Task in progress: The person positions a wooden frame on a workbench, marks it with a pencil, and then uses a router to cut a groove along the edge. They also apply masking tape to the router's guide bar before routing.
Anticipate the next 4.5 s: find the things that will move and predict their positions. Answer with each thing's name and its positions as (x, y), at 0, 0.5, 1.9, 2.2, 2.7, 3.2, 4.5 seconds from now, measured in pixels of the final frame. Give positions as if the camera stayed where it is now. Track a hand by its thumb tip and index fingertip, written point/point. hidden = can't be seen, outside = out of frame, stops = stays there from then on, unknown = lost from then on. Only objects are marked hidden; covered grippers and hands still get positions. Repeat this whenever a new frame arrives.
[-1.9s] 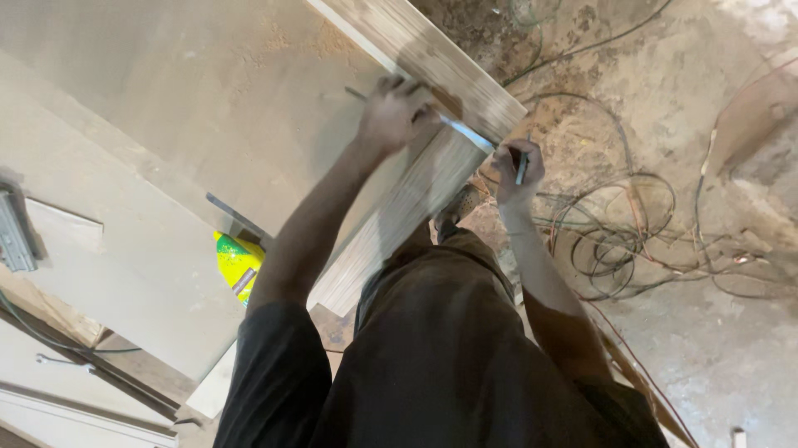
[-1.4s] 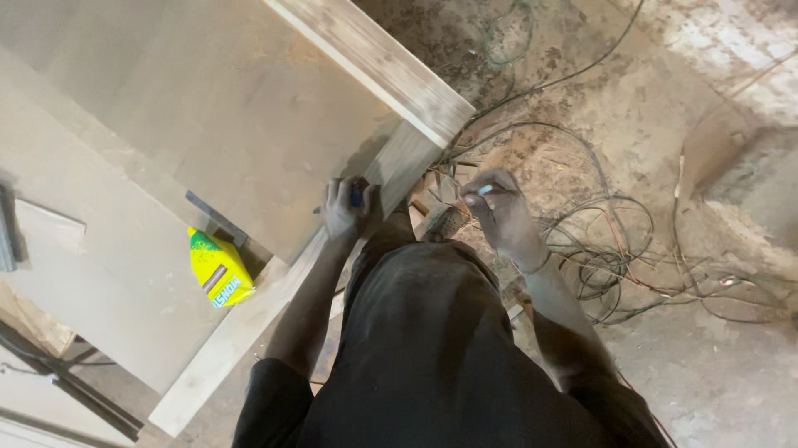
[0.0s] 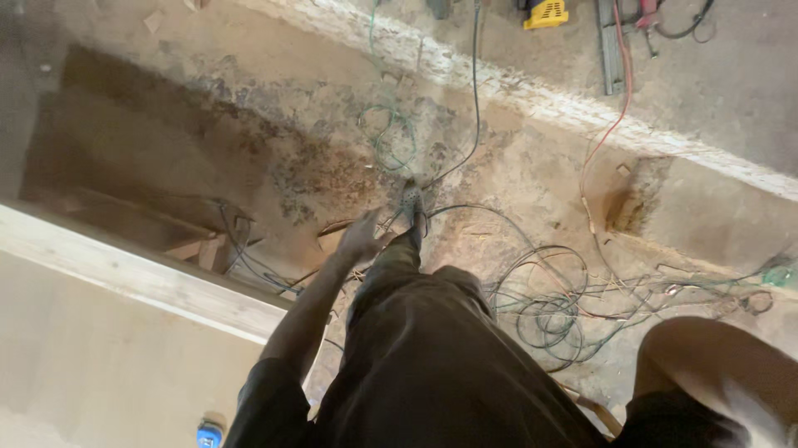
light blue pencil: hidden hidden (444, 29) (469, 41) (508, 60) (538, 98) hidden
left hand: (397, 233)/(381, 202) (336, 219)/(313, 216) (405, 87)/(408, 79) outside/(366, 0) outside outside (444, 51)/(427, 49)

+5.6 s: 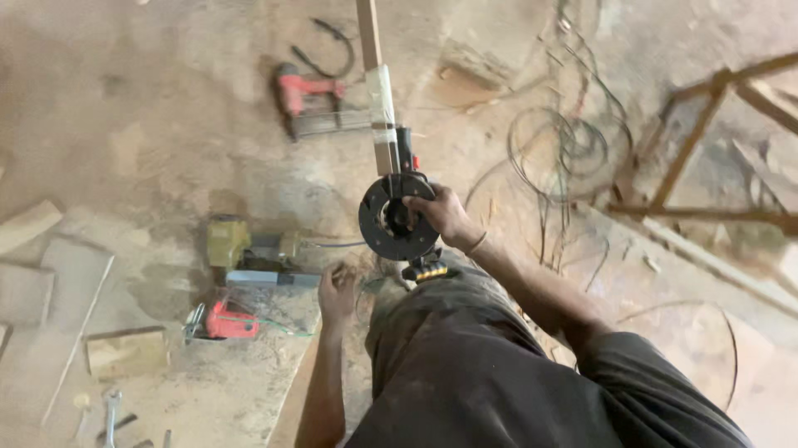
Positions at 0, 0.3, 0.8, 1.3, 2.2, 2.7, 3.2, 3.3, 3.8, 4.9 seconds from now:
black and yellow router with wooden guide bar: (400, 214) (529, 248) (657, 325) (756, 352) outside outside outside outside outside outside
strip of white masking tape: (380, 95) (577, 96) (683, 186) (692, 240) (781, 270) outside outside outside outside outside
left hand: (355, 268)/(345, 262) (455, 255)/(451, 243) (701, 306)/(743, 273) (736, 310)/(713, 284) outside outside outside outside outside outside
right hand: (406, 197)/(408, 197) (558, 250)/(557, 240) (701, 322)/(698, 308) outside outside outside outside outside outside outside

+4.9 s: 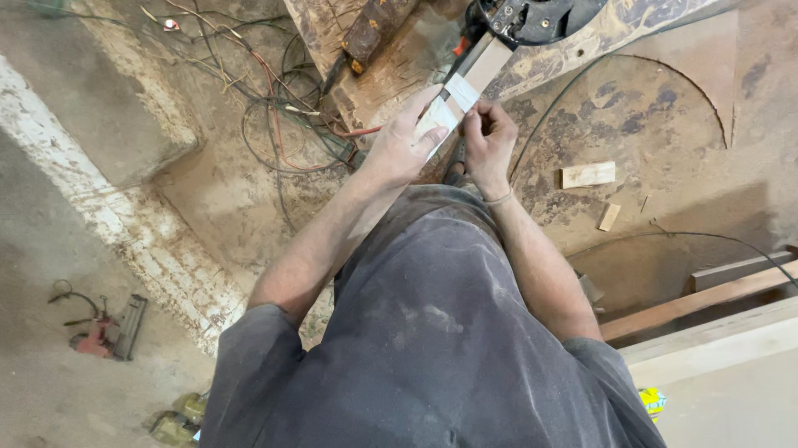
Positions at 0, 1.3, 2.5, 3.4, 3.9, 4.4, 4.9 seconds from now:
black and yellow router with wooden guide bar: (536, 15) outside (549, 4) outside outside (567, 11) (566, 1)
strip of white masking tape: (439, 122) (455, 119) (433, 153) (439, 125) (448, 145) (453, 152) (432, 144)
left hand: (441, 130)/(438, 91) (448, 108)/(443, 110) (427, 164)/(435, 146) (425, 136)/(419, 139) (429, 162)/(437, 166) (428, 156)/(432, 147) (407, 153)/(412, 140)
right hand: (474, 108)/(468, 110) (457, 134)/(465, 121) (444, 142)/(436, 124) (447, 110)/(446, 100) (490, 113)/(493, 116) (462, 184)/(461, 187) (436, 164)/(436, 163)

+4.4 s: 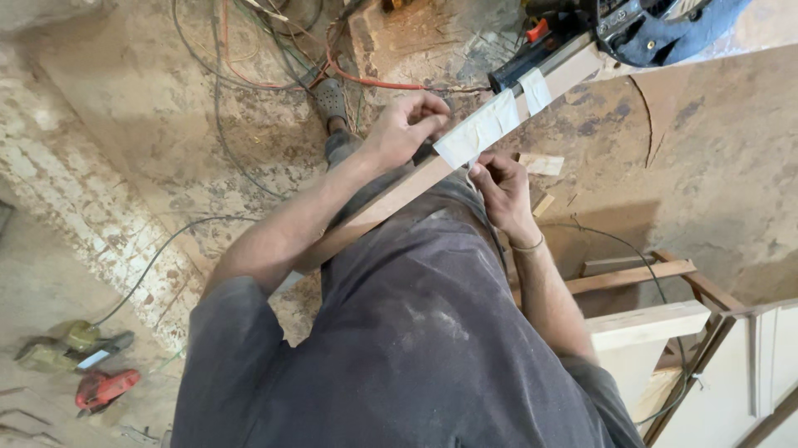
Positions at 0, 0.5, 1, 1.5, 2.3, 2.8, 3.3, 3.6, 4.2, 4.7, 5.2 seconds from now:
black and yellow router with wooden guide bar: (655, 22) (660, 11) outside (667, 7) (666, 7) (670, 2) (667, 3) outside (660, 15) outside outside
strip of white masking tape: (476, 132) (476, 127) (484, 124) (490, 128) (486, 124) (483, 128) (461, 122) (484, 122) (475, 128) (481, 121) (473, 131)
left hand: (450, 129)/(454, 120) (441, 127)/(449, 113) (448, 147)/(451, 144) (456, 127)/(451, 125) (454, 117)/(449, 120) (461, 162)/(468, 165) (440, 126)/(448, 115) (462, 166)/(465, 167) (443, 155)/(448, 118) (466, 155)/(469, 160) (468, 132)/(475, 102)
right hand: (478, 169)/(473, 171) (479, 153)/(477, 151) (453, 162)/(451, 140) (489, 144)/(482, 143) (494, 136)/(482, 147) (476, 166)/(472, 163) (466, 139)/(465, 119) (513, 142)/(513, 126) (469, 146)/(475, 155) (485, 160)/(480, 148) (492, 129)/(506, 133)

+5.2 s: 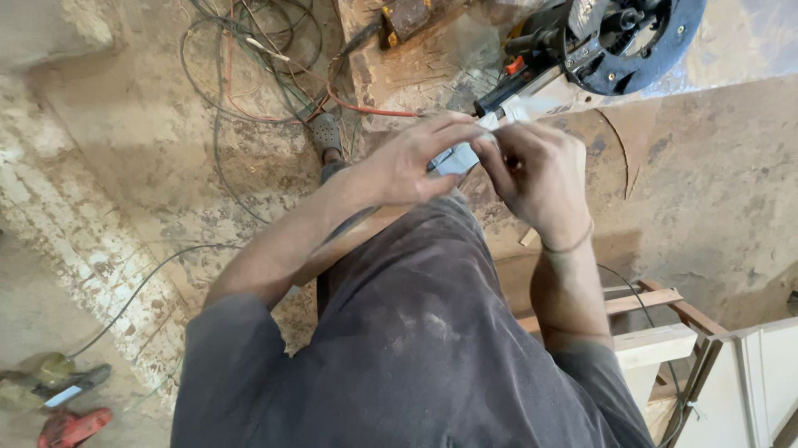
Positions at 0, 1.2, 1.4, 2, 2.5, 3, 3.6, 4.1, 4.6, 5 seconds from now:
strip of white masking tape: (461, 152) (429, 135) (458, 154) (465, 117) (455, 147) (457, 158) (455, 142) (452, 139) (496, 171) (516, 155)
left hand: (457, 153)/(463, 127) (429, 146)/(432, 158) (450, 200)/(451, 207) (458, 153)/(456, 114) (444, 148)/(448, 145) (434, 204)/(445, 203) (461, 158)/(458, 115) (437, 144)/(436, 148) (425, 151)/(417, 153) (499, 169)/(512, 126)
right hand: (478, 150)/(491, 154) (593, 106)/(597, 100) (478, 169)/(475, 175) (512, 118)/(491, 107) (487, 162)/(490, 155) (466, 180)/(460, 190) (467, 117)/(482, 110) (536, 125)/(549, 120) (543, 165)/(523, 188) (546, 138)/(536, 165)

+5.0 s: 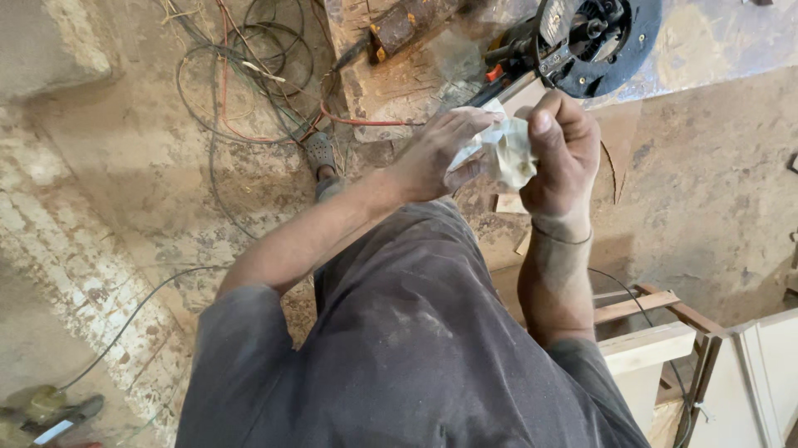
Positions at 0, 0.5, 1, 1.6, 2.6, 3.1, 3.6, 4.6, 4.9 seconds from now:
black and yellow router with wooden guide bar: (586, 37) (583, 47) (582, 46) (582, 53) (591, 48) (583, 58) (594, 46) stops
strip of white masking tape: (501, 147) (421, 141) (462, 160) (399, 131) (413, 168) (471, 161) (494, 166) (472, 128) (432, 144)
left hand: (488, 167)/(497, 125) (432, 143)/(442, 150) (426, 159)/(433, 172) (379, 76)/(386, 84) (413, 185)/(422, 187) (424, 140)/(439, 134) (462, 193)/(485, 149) (455, 161)/(456, 110) (417, 121)/(423, 94)
right hand: (527, 128)/(521, 156) (503, 143)/(502, 130) (507, 180)/(498, 184) (503, 144)/(501, 108) (421, 181)/(417, 168) (497, 160)/(493, 148) (490, 154)/(507, 159) (506, 110)/(509, 99) (474, 138)/(469, 115)

